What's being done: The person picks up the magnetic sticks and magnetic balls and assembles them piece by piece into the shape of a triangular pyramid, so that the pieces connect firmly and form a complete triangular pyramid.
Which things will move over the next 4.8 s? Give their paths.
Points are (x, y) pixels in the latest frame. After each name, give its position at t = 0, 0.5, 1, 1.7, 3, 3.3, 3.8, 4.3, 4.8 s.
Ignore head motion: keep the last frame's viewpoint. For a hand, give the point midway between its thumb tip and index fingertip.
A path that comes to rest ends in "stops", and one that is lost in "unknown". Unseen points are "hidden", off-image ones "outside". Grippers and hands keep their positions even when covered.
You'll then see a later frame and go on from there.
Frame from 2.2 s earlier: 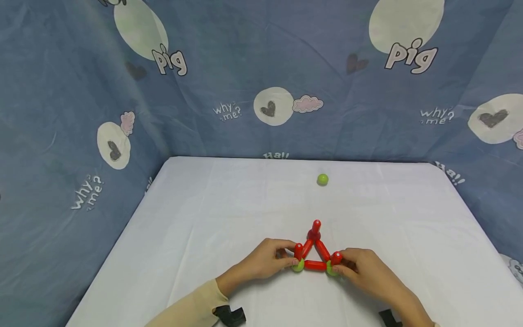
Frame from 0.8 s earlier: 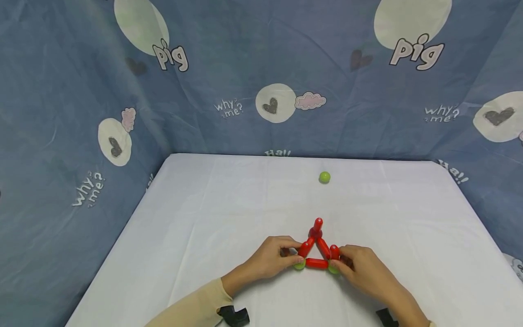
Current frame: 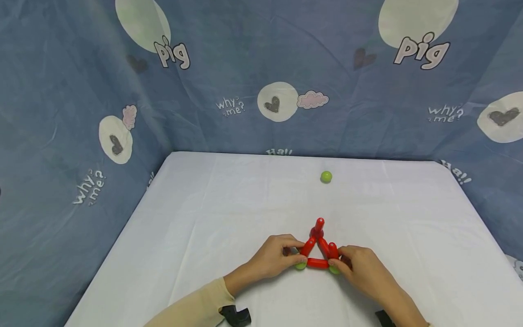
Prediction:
right hand: (324, 263) (324, 264) (324, 264) (324, 261) (311, 233) (312, 234) stops

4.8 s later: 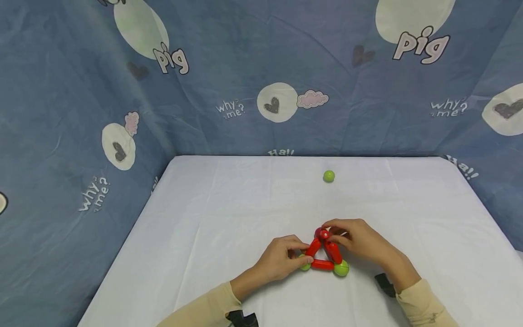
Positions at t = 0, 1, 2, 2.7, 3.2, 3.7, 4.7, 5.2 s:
right hand: (318, 234) (346, 195) (330, 182) (327, 181) (323, 178) (316, 174) stops

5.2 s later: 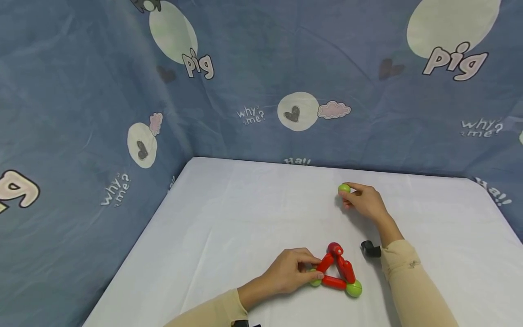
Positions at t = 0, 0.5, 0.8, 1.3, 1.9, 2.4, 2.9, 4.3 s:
green magnetic ball: (344, 189) (344, 192) (343, 193) (343, 197) (340, 216) (341, 232) (341, 242) (340, 248)
right hand: (333, 188) (332, 191) (332, 193) (330, 197) (329, 216) (328, 233) (329, 243) (327, 249)

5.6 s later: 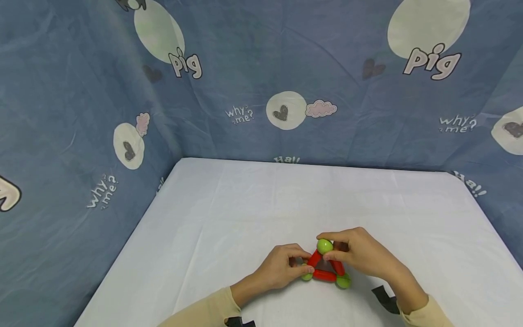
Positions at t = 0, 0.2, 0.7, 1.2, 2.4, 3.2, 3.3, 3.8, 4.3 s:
left hand: (306, 264) (306, 264) (307, 264) (307, 263) (321, 248) stops
right hand: (311, 249) (310, 251) (311, 250) (329, 257) (326, 270) stops

